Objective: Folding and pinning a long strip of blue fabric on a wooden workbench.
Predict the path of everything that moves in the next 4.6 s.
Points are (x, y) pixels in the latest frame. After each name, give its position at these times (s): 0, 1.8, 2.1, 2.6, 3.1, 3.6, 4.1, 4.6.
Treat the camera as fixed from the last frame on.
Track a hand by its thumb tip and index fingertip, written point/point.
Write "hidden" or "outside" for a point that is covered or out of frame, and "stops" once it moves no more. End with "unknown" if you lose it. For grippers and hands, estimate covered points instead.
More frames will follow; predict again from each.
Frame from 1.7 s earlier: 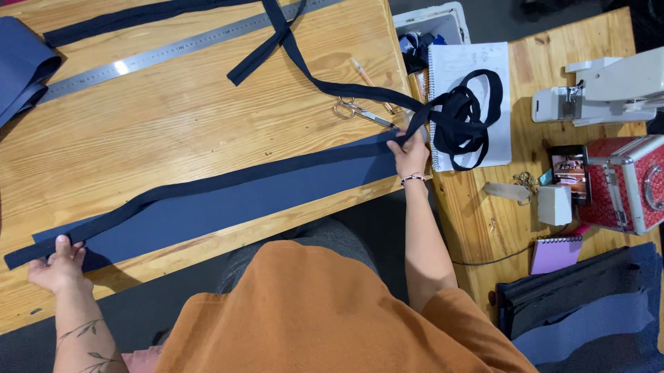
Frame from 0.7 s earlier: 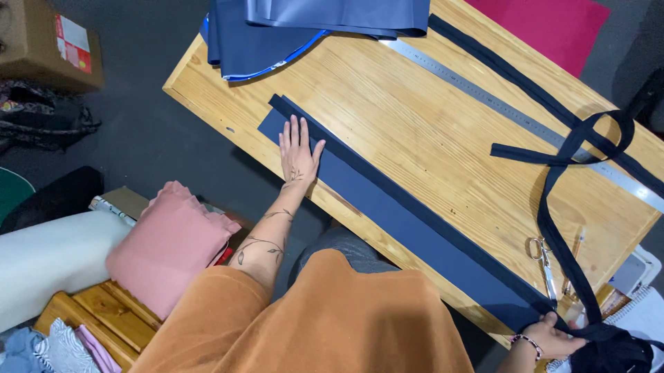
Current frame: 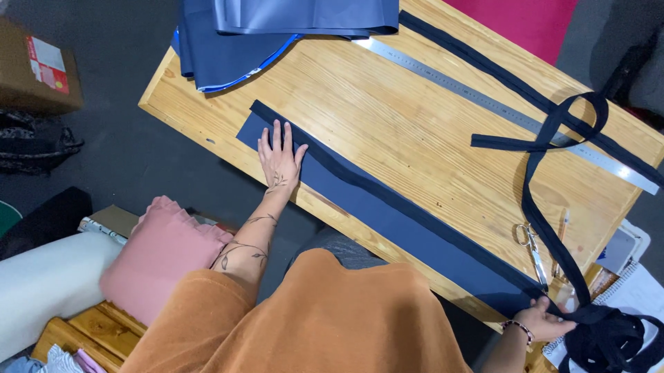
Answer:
dark navy zipper strip: (394, 200) (417, 218) (431, 226) (439, 235) (409, 211) (405, 207) (398, 202) (408, 206)

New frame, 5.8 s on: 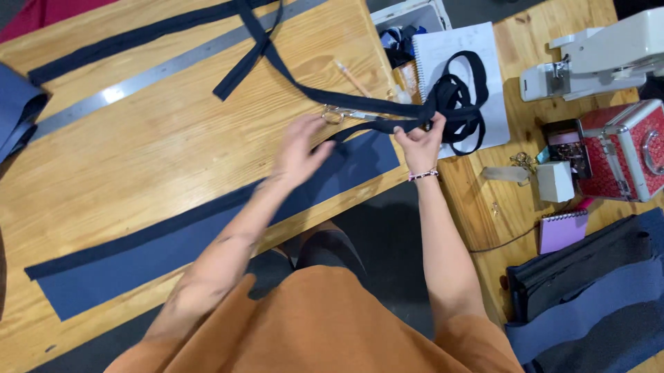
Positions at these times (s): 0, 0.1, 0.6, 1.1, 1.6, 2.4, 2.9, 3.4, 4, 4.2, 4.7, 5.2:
dark navy zipper strip: (213, 208) (212, 208) (230, 195) (227, 198) (236, 196) (229, 201) (239, 197) (249, 195) (237, 200) stops
silver metal scissors: (353, 114) (353, 114) (353, 114) (353, 114) (313, 117) (302, 115) (307, 115) (402, 170) (385, 157) stops
left hand: (334, 144)/(327, 121) (374, 134)/(372, 111) (397, 126)/(393, 122) (388, 102)/(382, 98) (392, 119)/(390, 115) (392, 122)/(386, 118) (393, 118)/(391, 114) (399, 123)/(398, 118) (377, 132)/(371, 128) (376, 131)/(372, 129) (378, 134)/(370, 130) (377, 137)/(369, 134)
right hand: (398, 130)/(423, 115) (396, 129)/(422, 113) (397, 130)/(420, 111) (385, 126)/(382, 126) (324, 155)/(331, 148) (323, 165)/(326, 157) (344, 156)/(344, 148) (397, 196)/(396, 196) (377, 177)/(390, 183) stops

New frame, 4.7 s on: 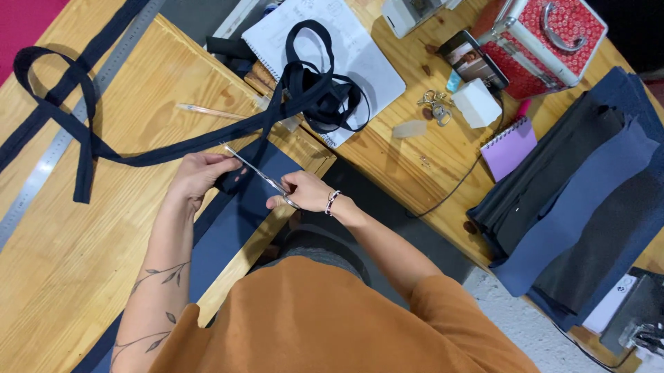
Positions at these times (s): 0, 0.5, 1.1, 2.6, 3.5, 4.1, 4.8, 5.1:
dark navy zipper strip: (140, 298) (133, 304) (127, 314) (161, 273) (150, 278) (156, 273) stops
silver metal scissors: (267, 178) (264, 179) (250, 155) (165, 137) stops
left hand: (243, 164)/(237, 162) (243, 168)/(238, 166) (221, 151)/(217, 146) outside outside outside outside outside
right hand: (265, 205)/(291, 198) (266, 208)/(292, 197) (268, 179)/(273, 178) (243, 185)/(237, 165) (250, 173)/(244, 154) (256, 178)/(248, 157) stops

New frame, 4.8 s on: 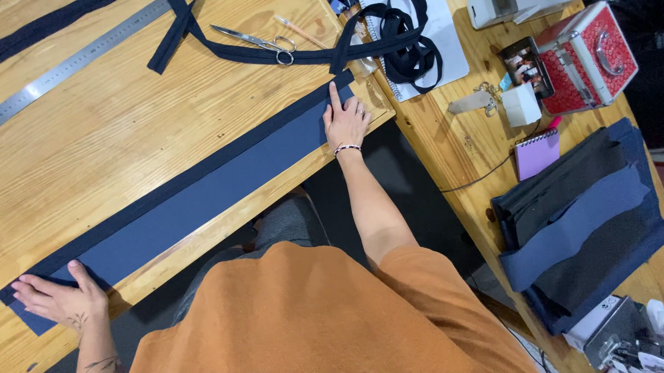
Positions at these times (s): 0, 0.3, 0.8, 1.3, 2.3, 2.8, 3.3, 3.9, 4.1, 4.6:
small bunch of sewing pins: (468, 142) (468, 142) (468, 142) (469, 144) (470, 147) (483, 143) (295, 116) (118, 144) (103, 144) (94, 158)
left hand: (71, 262)/(20, 277) (68, 265)/(17, 280) (69, 266)/(16, 282) (74, 260)/(25, 277) (245, 188)/(225, 180) (250, 191)/(234, 183) (184, 237)/(164, 232) (45, 281)/outside (46, 283)/outside (54, 278)/outside
right hand: (328, 107)/(333, 83) (327, 108)/(332, 84) (329, 107)/(336, 84) (359, 113)/(361, 98) (469, 147)/(471, 151) (485, 148)/(483, 149) (295, 115)/(299, 117) (124, 143)/(126, 141) (114, 141)/(114, 140) (104, 152)/(97, 150)

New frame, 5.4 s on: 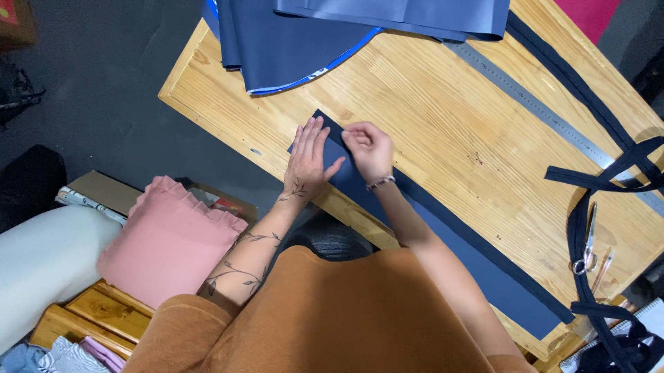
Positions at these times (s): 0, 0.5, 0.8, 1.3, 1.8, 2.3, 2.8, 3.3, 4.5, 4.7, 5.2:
left hand: (347, 156)/(329, 127) (341, 158)/(329, 130) (326, 145)/(326, 127) (311, 127)/(303, 104) (317, 124)/(313, 111) (316, 119)/(318, 116) (313, 120)/(312, 108) (352, 150)/(350, 128) (376, 192)/(381, 163) (363, 171)/(360, 138) (370, 152)/(335, 116)
right hand: (344, 133)/(346, 128) (335, 132)/(335, 127) (336, 133)/(336, 129) (332, 131)/(330, 129) (332, 129)/(331, 127) (333, 129)/(331, 127) (336, 128)/(345, 112) (468, 159)/(475, 157) (483, 185)/(475, 184) (394, 180)/(389, 184) (386, 195)/(383, 193)

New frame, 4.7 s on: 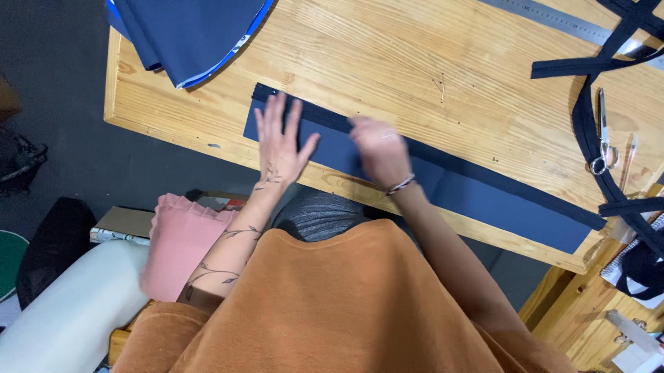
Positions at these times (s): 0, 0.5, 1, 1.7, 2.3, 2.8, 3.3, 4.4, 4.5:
left hand: (319, 134)/(301, 101) (321, 112)/(271, 86) (334, 123)/(270, 85) (335, 121)/(270, 85) (334, 124)/(271, 86) (340, 127)/(334, 107) (339, 123)/(332, 120) (276, 99)/(280, 95) (279, 103)/(282, 95)
right hand: (353, 134)/(350, 139) (351, 151)/(350, 150) (353, 147)/(352, 146) (354, 129)/(354, 127) stops

